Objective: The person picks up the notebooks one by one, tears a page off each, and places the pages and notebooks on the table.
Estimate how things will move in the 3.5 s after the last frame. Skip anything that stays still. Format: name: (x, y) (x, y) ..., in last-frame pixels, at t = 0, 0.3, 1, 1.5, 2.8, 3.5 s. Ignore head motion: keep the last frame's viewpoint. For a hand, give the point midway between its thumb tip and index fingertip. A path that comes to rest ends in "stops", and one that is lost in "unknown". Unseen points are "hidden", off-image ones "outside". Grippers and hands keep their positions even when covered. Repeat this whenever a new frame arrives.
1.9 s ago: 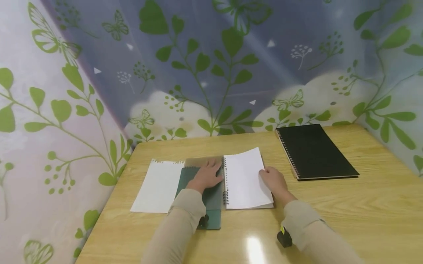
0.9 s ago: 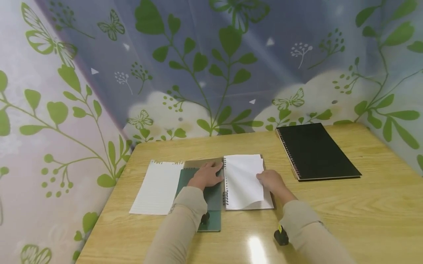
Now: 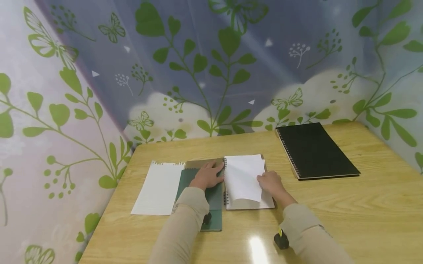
small white notebook page: (244, 180) (245, 181) (247, 180) (248, 182) (256, 184) (256, 174)
right hand: (259, 178) (260, 178) (262, 170) (265, 194) (275, 192) (276, 178)

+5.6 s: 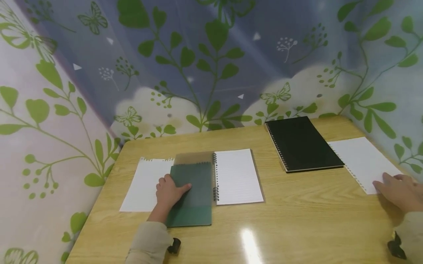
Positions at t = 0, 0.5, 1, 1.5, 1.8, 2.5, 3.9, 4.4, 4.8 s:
gray spiral notebook: (228, 177) (227, 178) (229, 177) (238, 178) (239, 178) (237, 174) (233, 177) stops
left hand: (181, 178) (179, 166) (194, 158) (224, 158) (237, 162) (236, 190) (259, 157) (275, 155) (284, 153)

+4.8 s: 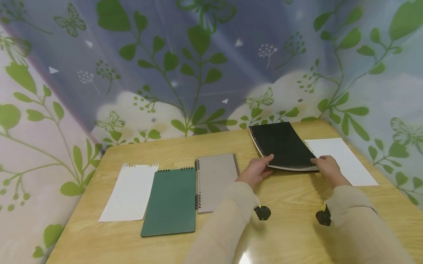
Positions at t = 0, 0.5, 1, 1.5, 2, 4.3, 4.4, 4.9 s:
large black spiral notebook: (282, 147) (280, 150) (278, 151) (277, 176) (274, 177) (248, 180) (248, 180) (245, 173)
large white notebook page: hidden hidden hidden hidden hidden (276, 176) (276, 176) (270, 169)
left hand: (268, 156) (262, 158) (256, 164) (254, 194) (256, 194) (197, 175) (197, 176) (195, 173)

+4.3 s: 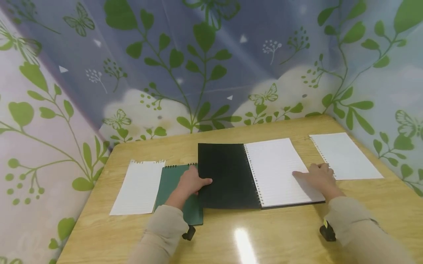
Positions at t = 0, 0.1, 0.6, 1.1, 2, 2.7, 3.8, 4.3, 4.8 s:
large white notebook page: (282, 172) (282, 172) (275, 164) (273, 162) (272, 160) (275, 165) (274, 161) (282, 166) (284, 167)
left hand: (204, 171) (203, 171) (202, 168) (202, 169) (245, 167) (244, 168) unknown
right hand: (297, 167) (294, 167) (290, 158) (291, 150) (286, 142) (289, 151) (291, 150) (299, 170) (304, 173)

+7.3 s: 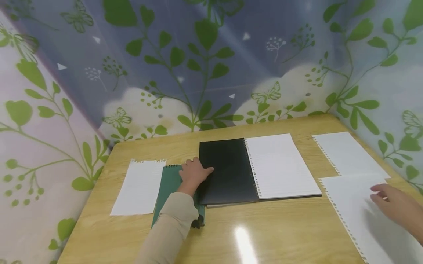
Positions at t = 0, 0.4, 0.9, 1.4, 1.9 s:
large black spiral notebook: (252, 169) (252, 169) (251, 169) (259, 166) (272, 159)
left hand: (207, 163) (202, 167) (207, 147) (250, 154) (266, 169)
right hand: (363, 188) (296, 177) (259, 164) (248, 140) (287, 142)

